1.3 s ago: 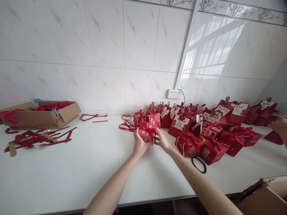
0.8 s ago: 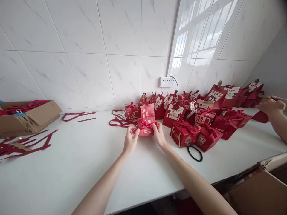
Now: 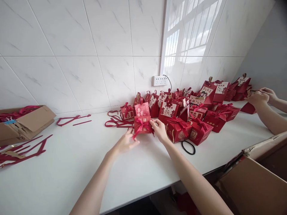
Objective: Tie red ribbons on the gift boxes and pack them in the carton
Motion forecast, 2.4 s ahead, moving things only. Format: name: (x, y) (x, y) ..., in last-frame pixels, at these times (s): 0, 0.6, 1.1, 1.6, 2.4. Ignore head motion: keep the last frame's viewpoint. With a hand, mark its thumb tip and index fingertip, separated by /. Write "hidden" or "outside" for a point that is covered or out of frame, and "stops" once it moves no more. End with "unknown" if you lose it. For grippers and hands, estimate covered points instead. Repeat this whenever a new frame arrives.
red hexagonal gift box with bow: (143, 125) (142, 127) (143, 126) (141, 127) outside
left hand: (137, 138)/(134, 142) (137, 123)/(135, 127) (134, 125)/(134, 129) (134, 125)/(132, 129) unknown
right hand: (150, 120)/(152, 125) (150, 120)/(152, 125) (151, 121)/(152, 125) (143, 137)/(149, 118) outside

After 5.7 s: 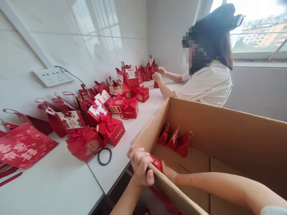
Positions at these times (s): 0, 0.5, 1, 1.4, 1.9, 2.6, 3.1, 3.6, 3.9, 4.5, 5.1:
red floral gift box with red loop: (23, 146) (23, 146) (23, 146) (23, 146) (23, 146) (1, 160) outside outside outside outside outside
left hand: (150, 171)/(152, 162) (146, 171)/(150, 164) outside outside outside outside outside outside outside outside outside

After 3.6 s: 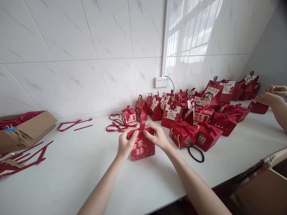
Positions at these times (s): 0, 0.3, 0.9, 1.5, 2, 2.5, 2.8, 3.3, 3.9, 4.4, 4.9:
left hand: (138, 131)/(138, 130) (139, 131)/(138, 131) (138, 131)/(137, 131) (143, 133)/(142, 131) (145, 133)/(145, 132) (146, 134)/(145, 134) (145, 133)/(144, 135) (145, 133)/(144, 135) (142, 132)/(142, 135) (142, 132)/(140, 132) (143, 132)/(140, 133)

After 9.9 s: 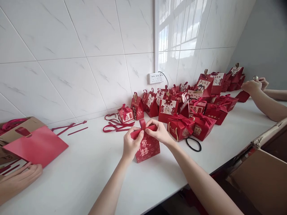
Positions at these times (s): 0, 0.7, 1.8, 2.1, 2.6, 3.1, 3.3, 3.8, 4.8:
red floral gift box with red loop: (147, 144) (147, 144) (146, 134) (148, 132) (142, 125) (141, 122) (148, 121) (149, 124) (148, 126)
left hand: (143, 131)/(141, 133) (143, 132)/(142, 133) (143, 135)/(141, 131) (147, 140)/(144, 126) (145, 136)/(130, 123) (144, 135)/(134, 125) (150, 139)/(142, 126) (145, 139)/(150, 128) (144, 140)/(149, 128)
right hand: (145, 130)/(147, 129) (146, 131)/(147, 130) (147, 124)/(153, 116) (146, 125)/(145, 121) (154, 116)/(150, 117) (156, 115)/(147, 115) (161, 116)/(153, 115) (157, 117)/(149, 117) (154, 120)/(148, 121)

